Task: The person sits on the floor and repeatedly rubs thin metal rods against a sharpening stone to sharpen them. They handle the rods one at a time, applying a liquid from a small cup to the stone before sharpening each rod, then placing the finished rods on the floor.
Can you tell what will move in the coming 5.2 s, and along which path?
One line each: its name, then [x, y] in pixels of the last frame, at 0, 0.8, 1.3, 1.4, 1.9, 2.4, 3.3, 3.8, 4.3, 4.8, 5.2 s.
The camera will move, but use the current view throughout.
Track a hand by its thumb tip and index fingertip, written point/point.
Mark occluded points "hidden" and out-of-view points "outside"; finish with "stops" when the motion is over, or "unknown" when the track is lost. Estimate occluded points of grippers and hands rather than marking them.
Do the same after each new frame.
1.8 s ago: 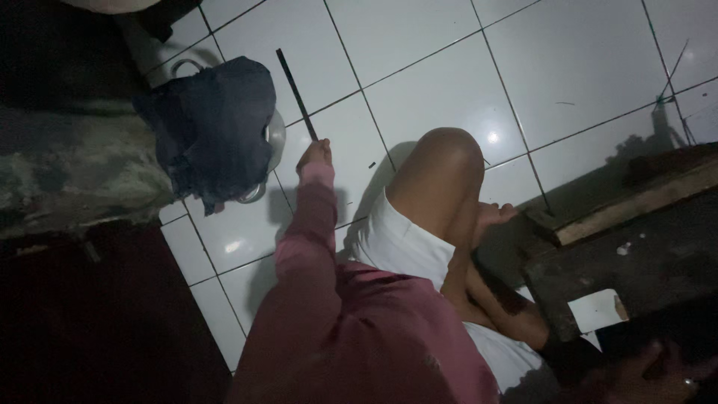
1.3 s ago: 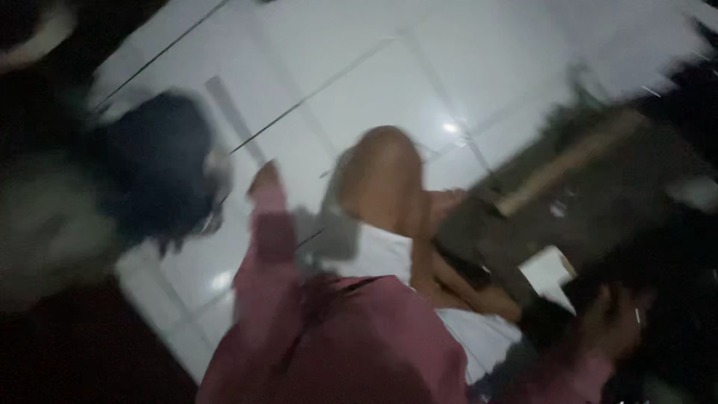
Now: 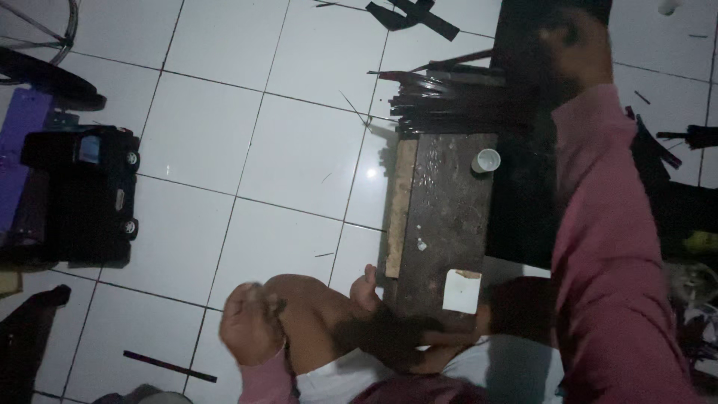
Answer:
thin dark glossy strip: [477, 56] [484, 364] [456, 311] [450, 295] [446, 279] [449, 280] stops
left hand: [254, 293]/[256, 287] [460, 358]/[465, 329] [404, 337]/[404, 335] [400, 341]/[401, 341] [401, 335]/[402, 335] [399, 339]/[406, 349] [400, 343]/[408, 348] [401, 342]/[408, 344] [402, 343]/[408, 342] [403, 345]/[414, 347] [400, 342]/[411, 348]
right hand: [540, 31]/[554, 1] [489, 354]/[479, 306] [495, 254]/[496, 220] [492, 243]/[497, 209] [500, 198]/[502, 183] [497, 191]/[503, 177] [491, 237]/[486, 231] [473, 275]/[462, 262] [460, 288]/[454, 269] [434, 344]/[424, 326] [426, 357]/[416, 339]

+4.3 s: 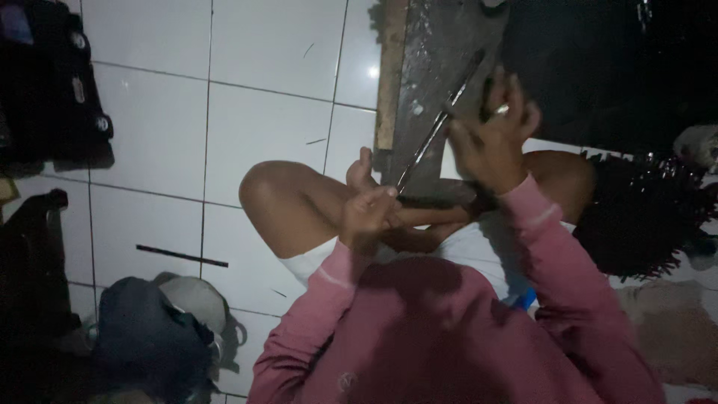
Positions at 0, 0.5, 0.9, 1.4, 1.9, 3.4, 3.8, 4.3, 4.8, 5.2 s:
thin dark glossy strip: [440, 121] [445, 115] [443, 117] [443, 117] [436, 119] [188, 231] [177, 241] stops
left hand: [391, 193]/[398, 195] [391, 192]/[403, 195] [389, 191]/[400, 198] [392, 196]/[398, 199] [392, 193]/[398, 204] [209, 250]/[211, 243] [198, 258]/[204, 254] [203, 256]/[210, 255] [197, 213]/[210, 216] [216, 151]/[225, 145]
right hand: [452, 127]/[447, 107] [423, 187]/[412, 172] [413, 201]/[404, 186] [433, 174]/[425, 155] [468, 115]/[459, 94] [530, 91]/[539, 78] [523, 96]/[537, 78] [520, 97]/[537, 88] outside outside

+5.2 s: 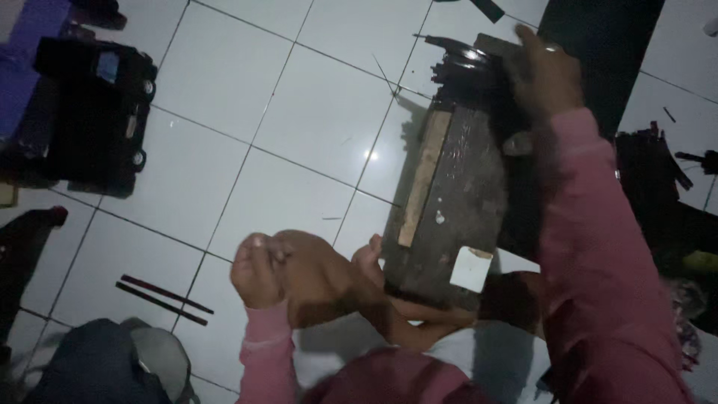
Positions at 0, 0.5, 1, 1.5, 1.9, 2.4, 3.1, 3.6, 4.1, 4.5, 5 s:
thin dark glossy strip: hidden [448, 42] [455, 48] [464, 195] [451, 234] [452, 235] [450, 232] [453, 235] [457, 231] stops
left hand: [259, 238]/[268, 233] [291, 228]/[302, 246] [338, 247]/[342, 244] [380, 259]/[402, 261] [412, 294]/[414, 280] [411, 297]/[412, 287] [403, 293]/[406, 284] [412, 293]/[413, 287] [410, 296]/[411, 290] [406, 295]/[405, 293] [406, 292]/[414, 292]
right hand: [514, 65]/[521, 28] [481, 46]/[466, 11] [480, 45]/[472, 10] [477, 221]/[460, 210] [474, 262]/[471, 242] [521, 171]/[528, 156] [573, 172]/[545, 184] [507, 208]/[500, 200] [506, 215]/[495, 205] [456, 275]/[448, 259] [437, 312]/[427, 293]

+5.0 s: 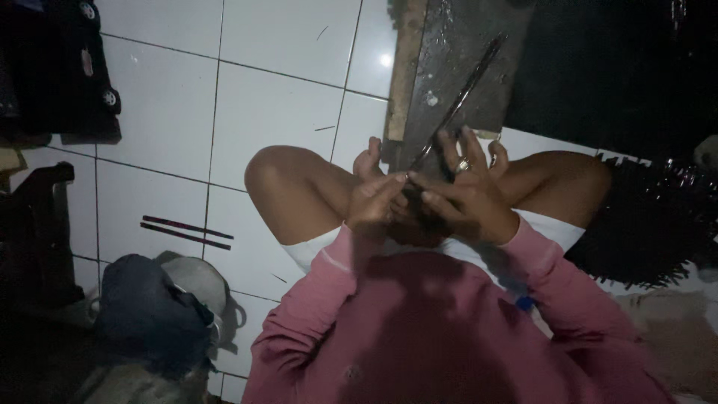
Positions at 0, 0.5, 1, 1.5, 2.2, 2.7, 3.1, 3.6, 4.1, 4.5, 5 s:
thin dark glossy strip: [458, 103] [456, 106] [456, 106] [237, 109] [173, 222] [172, 219] [187, 216] stops
thin dark glossy strip: hidden hidden hidden hidden hidden hidden hidden outside outside [447, 60] [447, 112]
left hand: [400, 179]/[410, 179] [390, 176]/[409, 184] [400, 179]/[410, 184] [234, 180]/[237, 166] [204, 238]/[202, 221] [206, 235]/[210, 223] [178, 140]/[178, 125] outside outside [388, 130]/[387, 102] [393, 189]/[399, 177]
right hand: [429, 192]/[418, 174] [424, 194]/[413, 178] [431, 185]/[422, 164] [513, 158]/[510, 142] [493, 152]/[507, 135] [487, 158]/[496, 144] [483, 160]/[485, 143] [527, 178]/[536, 152] [531, 172]/[540, 143] [529, 184]/[538, 156] [544, 36]/outside

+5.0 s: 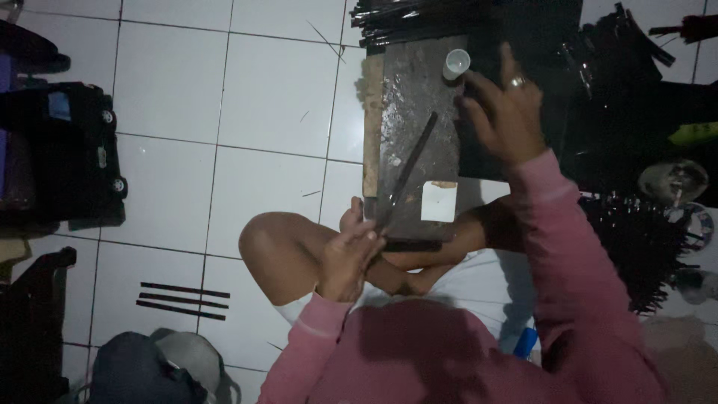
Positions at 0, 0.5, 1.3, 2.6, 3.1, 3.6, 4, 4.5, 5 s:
thin dark glossy strip: [408, 168] [409, 175] [408, 180] [411, 171] [416, 170] [416, 170] [389, 180] [143, 242] [180, 281]
left hand: [371, 238]/[375, 227] [376, 243]/[382, 251] [376, 243]/[385, 249] [376, 246]/[388, 252] [377, 245]/[390, 250] [380, 247]/[391, 252] [350, 250]/[361, 246] [169, 269]/[173, 262] [218, 278]/[221, 280]
right hand: [470, 106]/[472, 77] [455, 81]/[460, 65] [447, 132]/[441, 137] [400, 248]/[388, 232] [403, 239]/[394, 226] [404, 228]/[394, 211] [434, 228]/[427, 219] [471, 202]/[474, 193] [458, 202]/[466, 192]

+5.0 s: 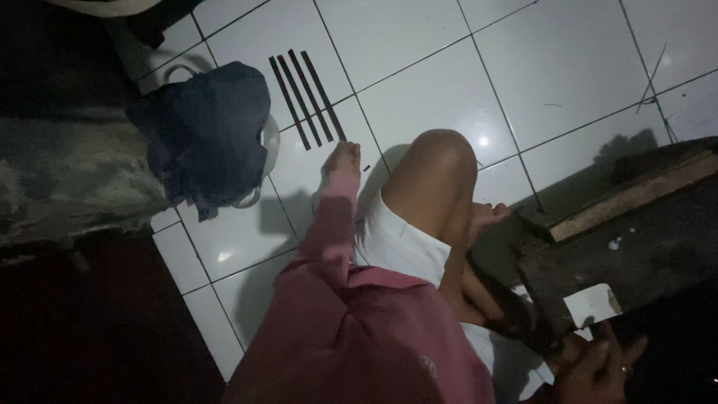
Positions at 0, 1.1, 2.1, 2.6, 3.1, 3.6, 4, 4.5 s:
thin dark glossy strip: hidden hidden hidden [631, 285] [602, 285] [588, 282] [580, 281] [586, 286]
left hand: [361, 137]/[355, 137] [389, 123]/[386, 128] outside [546, 270]/[554, 260] [506, 280]/[515, 272] [498, 281]/[501, 277] [495, 276]/[494, 281] [500, 282]/[500, 286]
right hand: [605, 338]/[601, 332] [604, 351]/[605, 341] [630, 397]/[642, 383] [634, 387]/[646, 373] outside outside outside [673, 311]/[673, 297]

